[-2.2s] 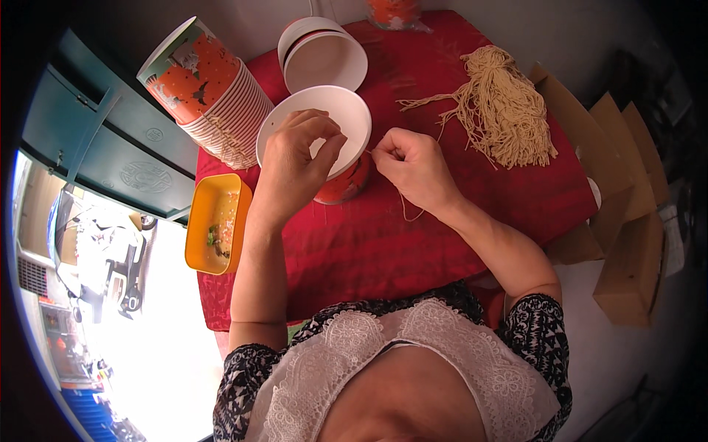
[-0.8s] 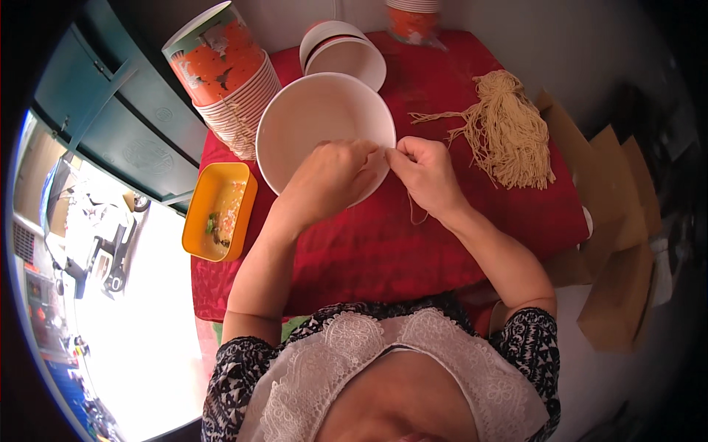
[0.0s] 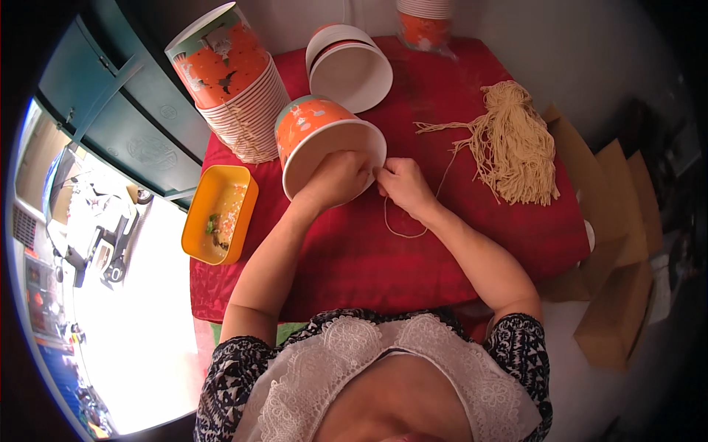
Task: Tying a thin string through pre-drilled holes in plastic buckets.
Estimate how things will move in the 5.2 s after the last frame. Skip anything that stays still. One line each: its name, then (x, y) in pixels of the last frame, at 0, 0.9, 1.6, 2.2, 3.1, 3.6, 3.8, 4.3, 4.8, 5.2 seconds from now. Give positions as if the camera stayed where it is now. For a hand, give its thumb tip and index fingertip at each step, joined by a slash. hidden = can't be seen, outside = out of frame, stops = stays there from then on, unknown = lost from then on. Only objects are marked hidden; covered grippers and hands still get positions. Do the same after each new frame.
orange patterned bucket with white interior: (330, 148) (321, 166) (321, 163) stops
thin beige string: (412, 235) (418, 231) (437, 191) stops
left hand: (364, 170)/(361, 171) (361, 192)/(362, 198) (366, 205)/(366, 197) (363, 202)/(365, 195) (362, 190)/(359, 191) (364, 195)/(359, 193) stops
right hand: (375, 168)/(378, 182) (371, 190)/(374, 194) (370, 199)/(373, 199) (376, 190)/(372, 180) (375, 198)/(374, 197) (370, 201)/(366, 192) (380, 198)/(373, 194) (373, 197)/(371, 187) stops

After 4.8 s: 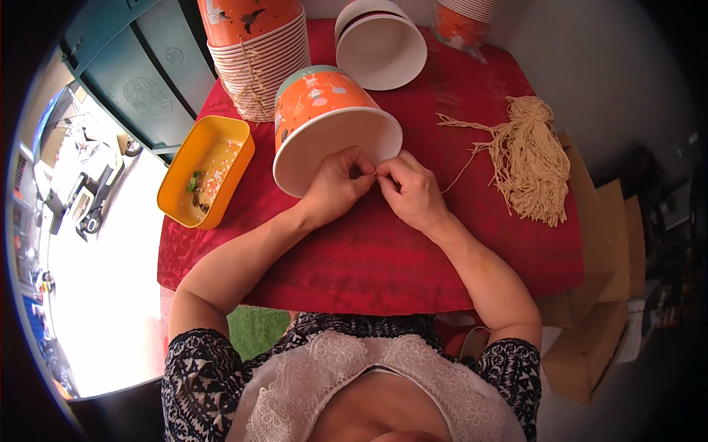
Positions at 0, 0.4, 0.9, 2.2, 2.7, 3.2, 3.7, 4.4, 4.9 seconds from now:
orange patterned bucket with white interior: (333, 128) (331, 128) (329, 127) (334, 125) (338, 123) (341, 123) (337, 121) (324, 117) (323, 121)
thin beige string: (451, 186) (451, 186) (450, 187) (376, 238) (377, 239) (379, 238) (381, 230) (383, 214) (426, 184)
left hand: (370, 178)/(368, 174) (369, 179)/(368, 174) (369, 178)/(369, 173) (367, 171)/(363, 163) (373, 174)/(366, 165) (369, 172)/(367, 166) (355, 157)/(353, 158) (357, 156)/(354, 164) (358, 146)/(360, 161)
right hand: (383, 178)/(385, 172) (383, 177)/(386, 171) (385, 178)/(387, 174) (384, 174)/(386, 173) (385, 170)/(378, 158) (381, 170)/(385, 170) (386, 185)/(389, 182) (398, 172)/(403, 177) (364, 192)/(372, 183)

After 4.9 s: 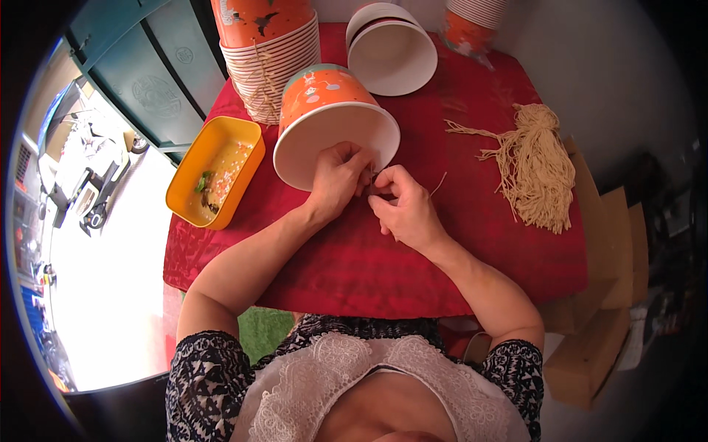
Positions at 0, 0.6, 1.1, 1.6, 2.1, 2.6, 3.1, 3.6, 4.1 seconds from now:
orange patterned bucket with white interior: (334, 125) (333, 126) (336, 125) (349, 123) (340, 123) (347, 127) stops
thin beige string: (434, 190) (381, 172) (383, 173) (387, 170) (413, 171) (437, 173) (437, 173) (383, 170) (384, 167)
left hand: (368, 151)/(370, 165) (370, 152)/(370, 165) (374, 153)/(374, 164) (376, 179)/(379, 172) (377, 168)/(374, 165) (383, 169)/(382, 174) (379, 161)/(381, 169) (377, 173)/(374, 164) (377, 177)/(375, 173)
right hand: (373, 196)/(381, 188) (392, 176)/(397, 172) (392, 172)/(396, 174) (390, 174)/(394, 175) (436, 160)/(442, 150) (390, 180)/(394, 162) (387, 172)/(391, 170) stops

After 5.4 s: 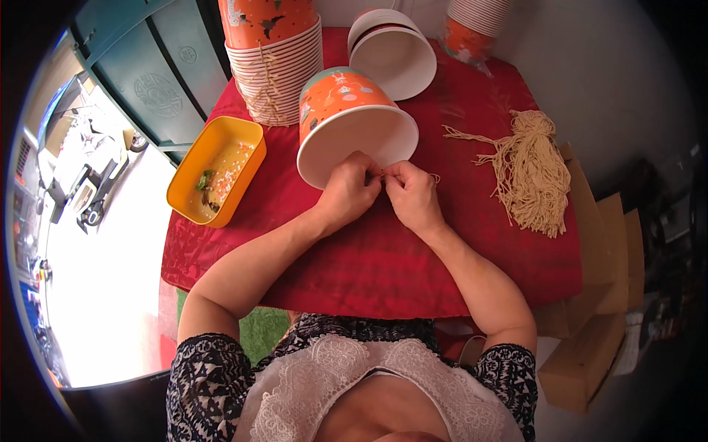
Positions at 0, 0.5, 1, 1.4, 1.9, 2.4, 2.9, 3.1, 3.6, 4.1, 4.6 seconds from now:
orange patterned bucket with white interior: (353, 127) (355, 126) (351, 125) (346, 125) (340, 127) (343, 125) (351, 142) (367, 163) (367, 183) (323, 157) (328, 172)
thin beige string: (383, 175) (383, 174) (384, 173) (384, 177) (387, 179) (384, 178) (421, 191) (417, 122) (409, 123) (394, 183) (415, 188)
left hand: (376, 179)/(374, 175) (376, 177)/(374, 176) (378, 181)/(375, 177) (371, 174)/(371, 175) (368, 175)/(367, 176) (372, 170)/(368, 179) (393, 220)/(391, 210) (350, 237)/(375, 217) (302, 229)/(307, 223) (280, 193)/(279, 179) (296, 228)/(302, 201)
right hand: (387, 175)/(386, 173) (391, 171)/(388, 171) (388, 174)/(385, 175) (392, 179)/(394, 180) (398, 181)/(391, 171) (395, 177)/(391, 172) (417, 140)/(419, 142) (423, 122)/(425, 117) (411, 130)/(411, 119) (466, 255)/(461, 264) (482, 222)/(468, 239)

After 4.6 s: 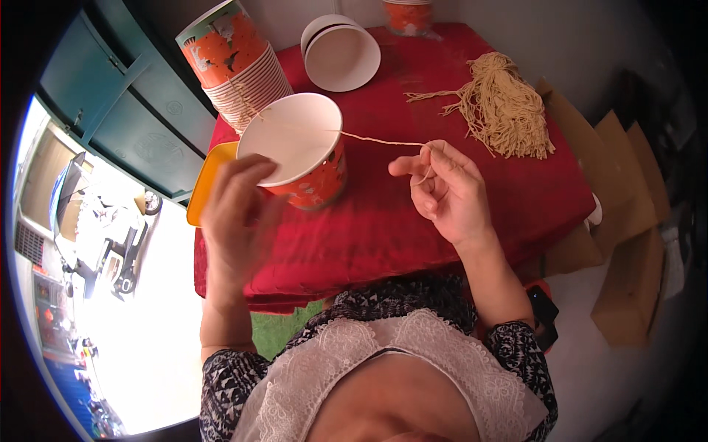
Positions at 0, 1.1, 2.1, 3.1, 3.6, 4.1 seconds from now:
thin beige string: (365, 138) (355, 168) (339, 147) (339, 145) stops
left hand: (278, 198)/(273, 170) (362, 210)/(360, 208) (284, 180)/(282, 182) (307, 168)/(320, 155) (306, 176)/(319, 153) (318, 174)/(317, 170)
right hand: (437, 147)/(429, 166) (389, 176)/(384, 173) (373, 157)/(378, 158) (342, 175)/(350, 175) (341, 173)/(343, 173) (334, 176)/(337, 172)

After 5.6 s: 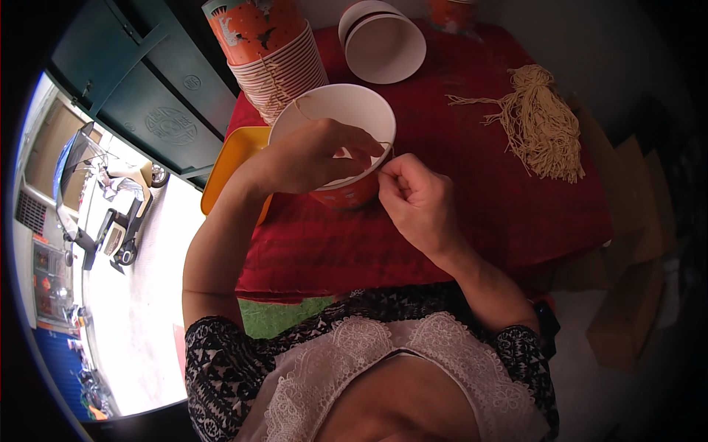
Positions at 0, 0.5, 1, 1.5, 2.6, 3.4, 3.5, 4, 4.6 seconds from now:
orange patterned bucket with white interior: (336, 144) (338, 143) (340, 145) (338, 142) (346, 129) (353, 123) stops
thin beige string: (387, 144) (387, 142) (376, 137) (382, 135) (319, 134) (358, 161) (358, 161) (360, 162) (357, 154)
left hand: (359, 167)/(377, 152) (366, 165)/(371, 161) (346, 143)/(345, 155) (363, 148)/(369, 161) (385, 167)/(388, 163) (391, 160)/(386, 161) stops
right hand: (383, 178)/(390, 177) (380, 176)/(387, 174) (400, 170)/(402, 148) (385, 161)/(385, 150) (411, 166)/(415, 162) (408, 145)/(406, 142) (408, 149)/(404, 142) (400, 158)/(401, 155) (398, 165)/(399, 163)

